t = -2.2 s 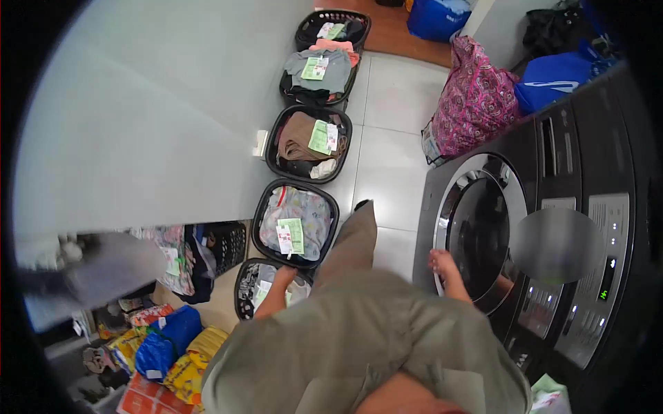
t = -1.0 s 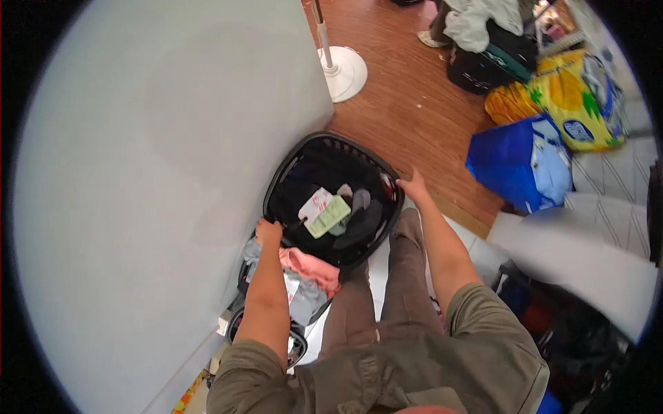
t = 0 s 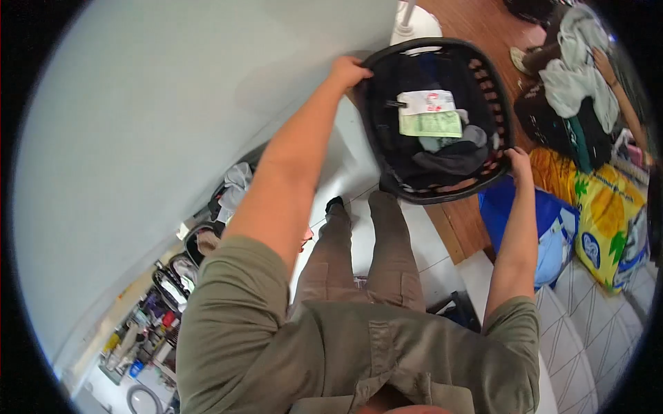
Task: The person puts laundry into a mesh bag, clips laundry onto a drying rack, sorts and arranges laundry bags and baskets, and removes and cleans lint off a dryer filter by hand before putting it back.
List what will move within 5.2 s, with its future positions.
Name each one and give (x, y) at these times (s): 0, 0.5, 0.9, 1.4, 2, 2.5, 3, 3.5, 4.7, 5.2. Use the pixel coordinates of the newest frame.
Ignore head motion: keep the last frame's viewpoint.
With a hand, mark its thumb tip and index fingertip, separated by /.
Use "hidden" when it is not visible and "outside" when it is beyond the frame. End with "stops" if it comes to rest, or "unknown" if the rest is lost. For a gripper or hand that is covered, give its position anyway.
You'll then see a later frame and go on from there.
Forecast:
black basket of dark clothes: (435, 120) (397, 111) (397, 111) (397, 111) (397, 111) (397, 111) (397, 111) hidden hidden hidden
black basket of grey and pink clothes: (233, 194) (233, 223) (255, 218) (276, 198) (276, 198) (276, 198) (276, 198) hidden hidden hidden
black basket with brown knitwear: (204, 243) (204, 243) (204, 243) (204, 243) (237, 242) (216, 237) stops
black basket with grey patterned cloth: (192, 279) (192, 279) (192, 279) (192, 279) (192, 279) (189, 281) (204, 265) (206, 258) stops
black basket of white clothes: (170, 293) (170, 293) (170, 293) (170, 293) (170, 293) (170, 293) (170, 293) (168, 296) (197, 273) (197, 273)
basket topped with floral fabric: (144, 260) (144, 260) (144, 260) (144, 260) (144, 260) (144, 260) (144, 260) (144, 260) (127, 230) (134, 260)
left hand: (369, 72)/(362, 67) (287, 266)/(290, 267) (280, 250)/(270, 252) (278, 278)/(286, 275) (249, 267)/(246, 267) (237, 307)/(240, 308) (218, 292)/(212, 290) (213, 308)/(215, 306) (171, 319)/(170, 318) (122, 266)/(128, 262)
right hand: (506, 150)/(503, 150) (293, 215)/(304, 195) (311, 185)/(312, 180) (256, 246)/(257, 231) (251, 229)/(256, 219) (194, 274)/(200, 267) (210, 251)/(209, 238) (177, 292)/(180, 289) (139, 252)/(140, 251) (151, 281)/(153, 279)

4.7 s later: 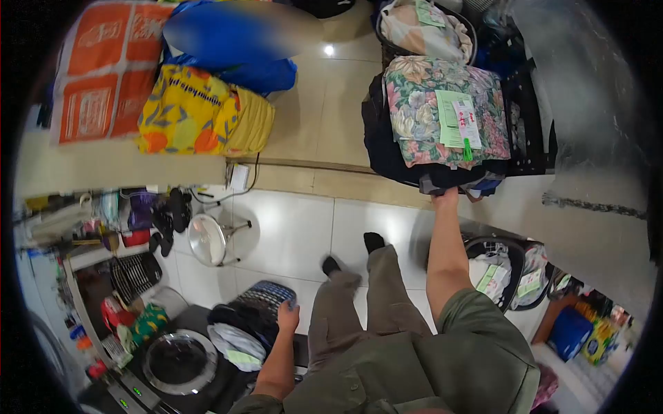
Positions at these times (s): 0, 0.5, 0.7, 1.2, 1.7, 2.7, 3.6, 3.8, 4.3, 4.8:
basket topped with floral fabric: (440, 119) (431, 168) (415, 215) (413, 274) stops
basket of dark clothes with mesh bag: (247, 329) (247, 329) (247, 329) (247, 329) (247, 329) (262, 321) (296, 123) (295, 94) (279, 111) (277, 103)
basket with peach and white cloth: (427, 31) (427, 31) (427, 31) (427, 31) (427, 31) (427, 31) (427, 31) (427, 31) (423, 45) (425, 123)
left hand: (298, 308)/(289, 301) (348, 129)/(344, 136) (361, 162)/(365, 172) (379, 241)/(384, 251) (358, 224)/(345, 229) (270, 309)/(281, 300) (250, 88)/(250, 85) (252, 72)/(246, 69) (246, 90)/(239, 94) (245, 84)/(242, 87)
right hand: (451, 175)/(446, 173) (406, 230)/(405, 228) (397, 276)/(394, 274) (394, 321)/(397, 320) (317, 322)/(316, 317) (246, 364)/(246, 363) (328, 159)/(338, 166) (336, 114)/(347, 117) (432, 56)/(430, 62) (446, 174)/(443, 181)

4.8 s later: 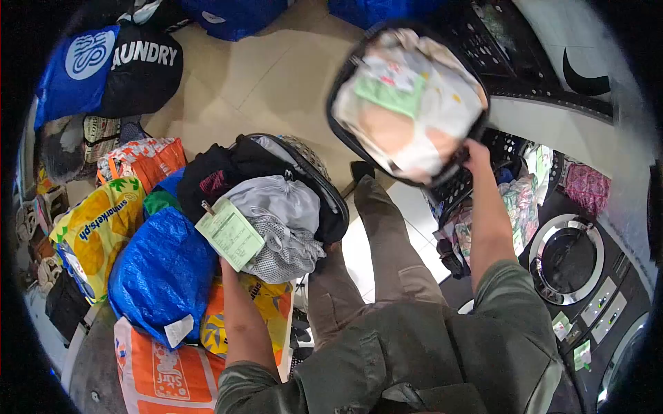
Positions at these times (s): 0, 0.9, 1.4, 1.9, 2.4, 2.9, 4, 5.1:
basket of dark clothes with mesh bag: (264, 207) (265, 170) (345, 37) (370, 46) (370, 46) hidden hidden hidden
basket with peach and white cloth: (408, 106) (442, 144) (442, 144) (442, 144) (442, 144) hidden hidden hidden
left hand: (232, 238)/(230, 239) (245, 248)/(250, 234) (280, 78)/(242, 64) (295, 177)/(274, 149) (432, 243)/(434, 215) (473, 327)/(475, 317) outside unknown
right hand: (465, 139)/(463, 142) (313, 108)/(300, 103) (436, 35)/(437, 25) (417, 331)/(419, 326) (374, 355)/(366, 352) (386, 362)/(383, 358) outside unknown

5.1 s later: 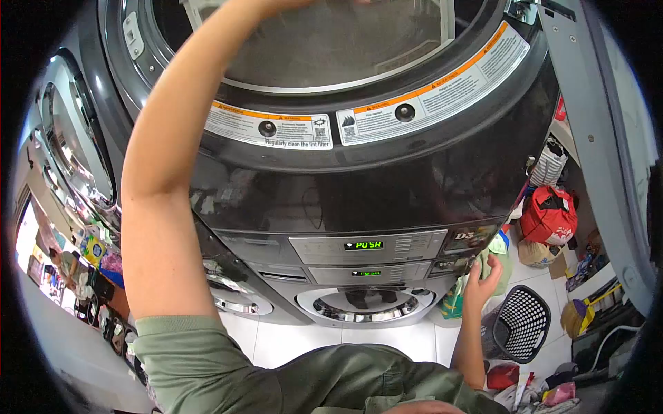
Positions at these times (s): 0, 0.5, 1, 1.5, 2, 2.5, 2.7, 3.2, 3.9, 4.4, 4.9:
dryer lint filter: hidden hidden hidden (342, 373) (347, 372) (338, 365) (339, 372) (334, 360) (334, 379) (336, 370) (337, 375)
clump of grey lint: hidden hidden hidden (414, 390) (411, 381) (381, 380) (404, 395) (404, 379) (417, 404) outside outside

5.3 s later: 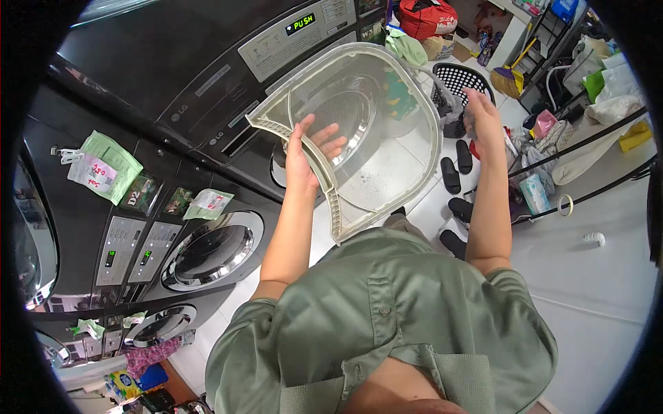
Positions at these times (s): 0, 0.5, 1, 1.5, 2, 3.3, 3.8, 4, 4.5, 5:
dryer lint filter: (355, 132) (348, 127) (350, 131) (367, 132) (300, 67) hidden hidden hidden outside outside
clump of grey lint: (456, 107) (476, 113) (475, 133) hidden hidden hidden hidden hidden hidden hidden
left hand: (296, 126)/(313, 118) (289, 123)/(306, 114) (290, 124)/(306, 116) (325, 127)/(339, 120) (251, 80)/(270, 61) unknown
right hand: (468, 95)/(466, 95) (470, 108)/(471, 101) (482, 112)/(480, 112) (340, 89)/(338, 84) (437, 106)/(438, 106) unknown

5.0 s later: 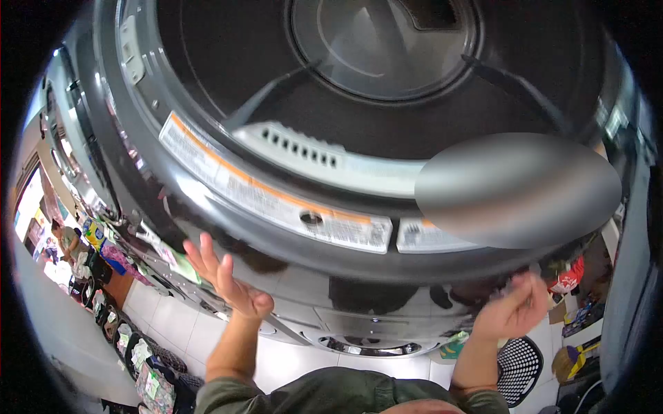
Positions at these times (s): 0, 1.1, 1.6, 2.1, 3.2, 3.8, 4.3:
small white dryer sheet: hidden hidden hidden hidden (570, 293) (504, 323) (573, 306)
left hand: (262, 298)/(223, 253) (417, 385)/(431, 371) unknown
right hand: (525, 280)/(528, 278) (469, 402)/(467, 401) outside outside (586, 316)/(585, 316) (569, 323)/(569, 323) (575, 296)/(575, 296)

